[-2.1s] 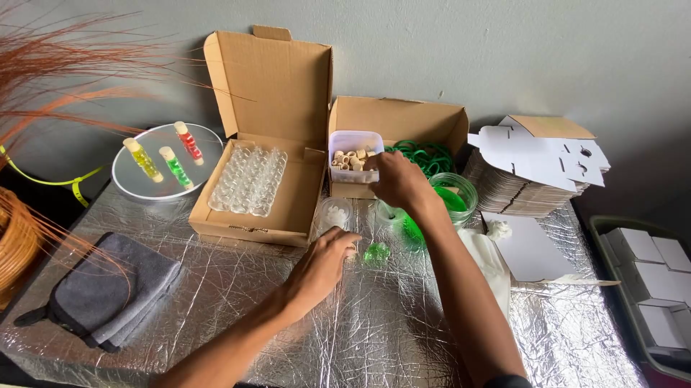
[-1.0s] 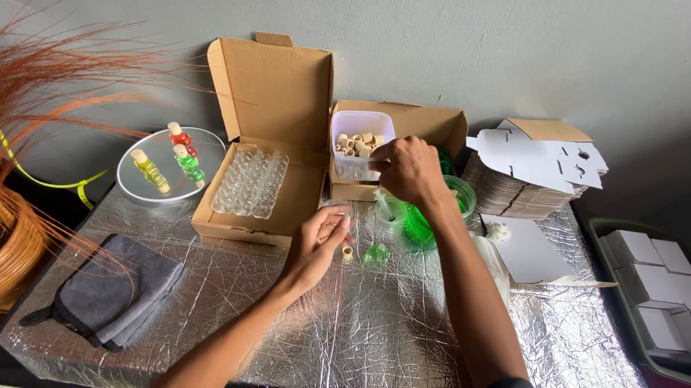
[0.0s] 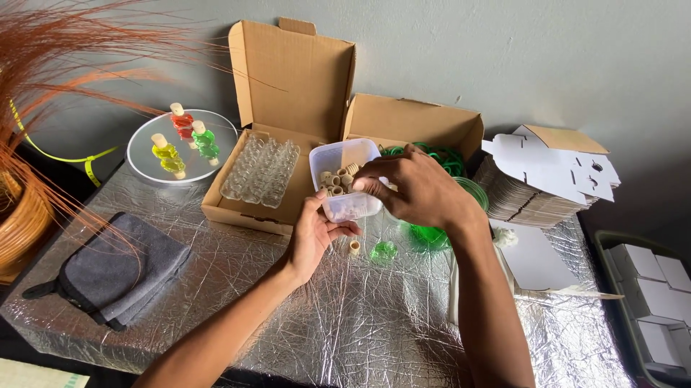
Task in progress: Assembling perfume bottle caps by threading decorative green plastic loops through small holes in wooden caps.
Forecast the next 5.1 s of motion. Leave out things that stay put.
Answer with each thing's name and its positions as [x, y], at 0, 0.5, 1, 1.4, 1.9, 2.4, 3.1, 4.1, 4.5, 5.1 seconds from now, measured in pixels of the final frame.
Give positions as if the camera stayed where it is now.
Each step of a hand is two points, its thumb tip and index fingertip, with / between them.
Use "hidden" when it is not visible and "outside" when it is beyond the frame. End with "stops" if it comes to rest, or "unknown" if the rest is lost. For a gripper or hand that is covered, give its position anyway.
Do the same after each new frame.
translucent plastic tub of wooden caps: [345, 179] [364, 187] [364, 184] [368, 188] [343, 169] [341, 165] [377, 149] [369, 157] stops
left hand: [321, 191]/[346, 204] [346, 204]/[351, 207] [350, 207]/[349, 200] [358, 214]/[351, 199] [316, 193]/[329, 188] [327, 188]/[325, 177] [376, 246]/[364, 212] [352, 255]/[363, 228] [356, 246]/[365, 222] [357, 257]/[360, 253]
right hand: [351, 183]/[360, 192] [340, 197]/[383, 224] [348, 203]/[366, 219] [361, 223]/[355, 224] [401, 152]/[390, 154] [376, 171]/[388, 191] [401, 151]/[408, 170] [391, 154]/[399, 175] [396, 159]/[408, 177] [380, 181]/[370, 186]

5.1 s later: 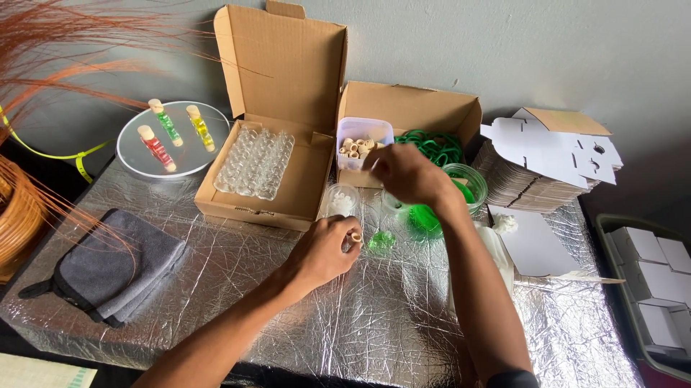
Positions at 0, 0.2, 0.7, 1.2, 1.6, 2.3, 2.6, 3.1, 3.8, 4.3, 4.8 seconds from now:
green cord: hidden hidden hidden hidden [412, 125] [444, 90] [401, 177] [410, 236] [413, 240] [398, 298] [371, 287]
left hand: [355, 246]/[358, 242] [347, 252]/[350, 247] [348, 247]/[357, 235] [353, 246]/[364, 221] [355, 237]/[363, 219] [374, 229]/[372, 197] [374, 245]/[371, 180] [396, 263]/[409, 275] [353, 206]/[359, 201] [367, 242]/[371, 239] [372, 230]/[374, 222]
right hand: [376, 168]/[366, 174] [411, 157]/[403, 159] [409, 175]/[403, 178] [408, 163]/[404, 162] [426, 131]/[421, 126] [473, 73]/[476, 75] [444, 148]/[449, 142] [435, 209]/[429, 206] [472, 264]/[463, 269] [466, 314]/[449, 299] [392, 285]/[385, 280]

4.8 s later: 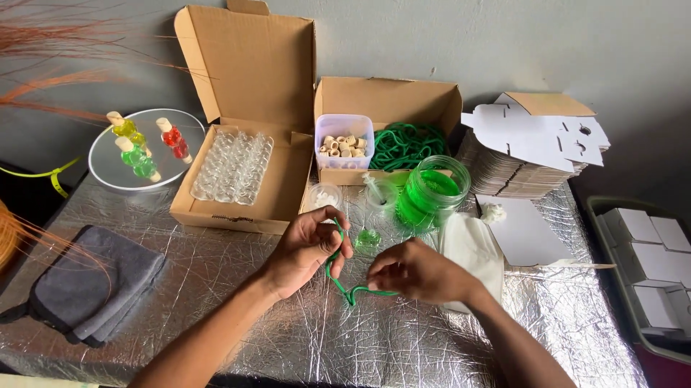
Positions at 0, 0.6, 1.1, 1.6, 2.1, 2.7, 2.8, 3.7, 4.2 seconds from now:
green cord: [348, 293] [361, 301] [377, 272] [379, 271] [376, 269] [366, 273] [367, 277] [382, 285] [381, 279]
wooden bottle cap: hidden hidden [335, 244] [353, 237] [341, 246] hidden hidden hidden hidden
left hand: [344, 234]/[348, 225] [363, 252]/[366, 247] [338, 255]/[337, 243] [352, 243]/[366, 220] [357, 248]/[356, 250] [356, 238]/[355, 252] [357, 237]/[357, 251] [360, 251]/[361, 260] [355, 247]/[355, 256]
right hand: [371, 289]/[365, 284] [368, 261]/[354, 259] [384, 244]/[376, 236] [383, 234]/[378, 238] [374, 240]/[372, 246] [367, 248]/[365, 251] [365, 246]/[364, 248] [371, 264]/[361, 256] [368, 257]/[365, 259]

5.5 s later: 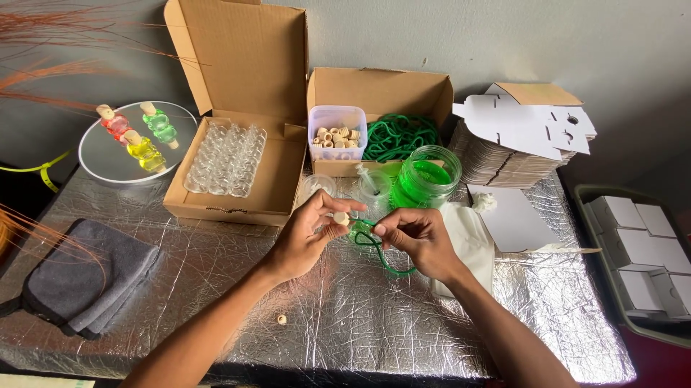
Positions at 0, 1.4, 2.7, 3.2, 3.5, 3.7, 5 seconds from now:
wooden bottle cap: [341, 219] [350, 222] [356, 233] [356, 238] [357, 239] [357, 237] [357, 231]
left hand: [349, 223]/[346, 215] [354, 229]/[357, 213] [363, 243]/[355, 206] [363, 245]/[361, 232] [362, 247]/[361, 232] [361, 246]/[359, 231] [366, 240]/[360, 222]
right hand: [374, 226]/[377, 237] [370, 239]/[375, 250] [367, 234]/[374, 227] [357, 236]/[369, 228] [355, 236]/[369, 229] [356, 237]/[371, 229] [363, 238]/[369, 220]

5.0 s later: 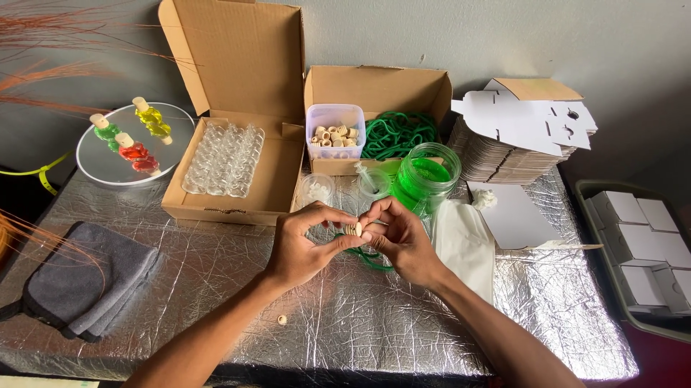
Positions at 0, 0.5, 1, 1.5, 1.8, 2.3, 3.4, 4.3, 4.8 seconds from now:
green cord: [373, 262] [372, 257] [369, 255] [372, 257] [367, 256] [368, 289] [367, 286] [368, 290] [361, 284]
left hand: [363, 238]/[358, 221] [361, 237]/[353, 223] [356, 233]/[347, 230] [353, 232]/[348, 236] [351, 231]/[346, 228] [352, 232]/[346, 229] [358, 239]/[355, 237] [340, 219]/[344, 227] [337, 218]/[340, 228]
right hand: [361, 236]/[367, 218] [361, 232]/[373, 218] [356, 231]/[362, 224] [357, 234]/[356, 223] [354, 244]/[357, 229] [364, 233]/[355, 237] [365, 239]/[364, 239] [353, 243]/[352, 238] [354, 240]/[352, 236]

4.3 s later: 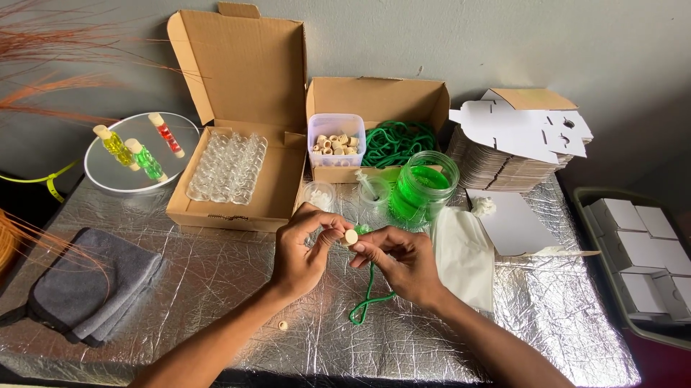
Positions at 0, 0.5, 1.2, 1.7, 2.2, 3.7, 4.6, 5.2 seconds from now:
green cord: [368, 295] [362, 289] [341, 223] [369, 205] [328, 217] [378, 283] [372, 276] [351, 270]
wooden bottle cap: [350, 237] [349, 235] [365, 239] hidden hidden [363, 235] [347, 235] [330, 211]
left hand: [340, 225]/[344, 232] [338, 224]/[341, 234] [293, 189]/[298, 193] [304, 192]/[328, 199] [353, 228]/[360, 226] [360, 241]/[352, 188] [353, 244]/[359, 204] [330, 212]/[341, 198]
right hand: [353, 248]/[353, 244] [354, 246]/[353, 241] [357, 245]/[356, 233] [377, 221]/[376, 211] [353, 245]/[360, 238] [361, 235]/[353, 234] [364, 232]/[340, 224] [356, 245]/[329, 257]

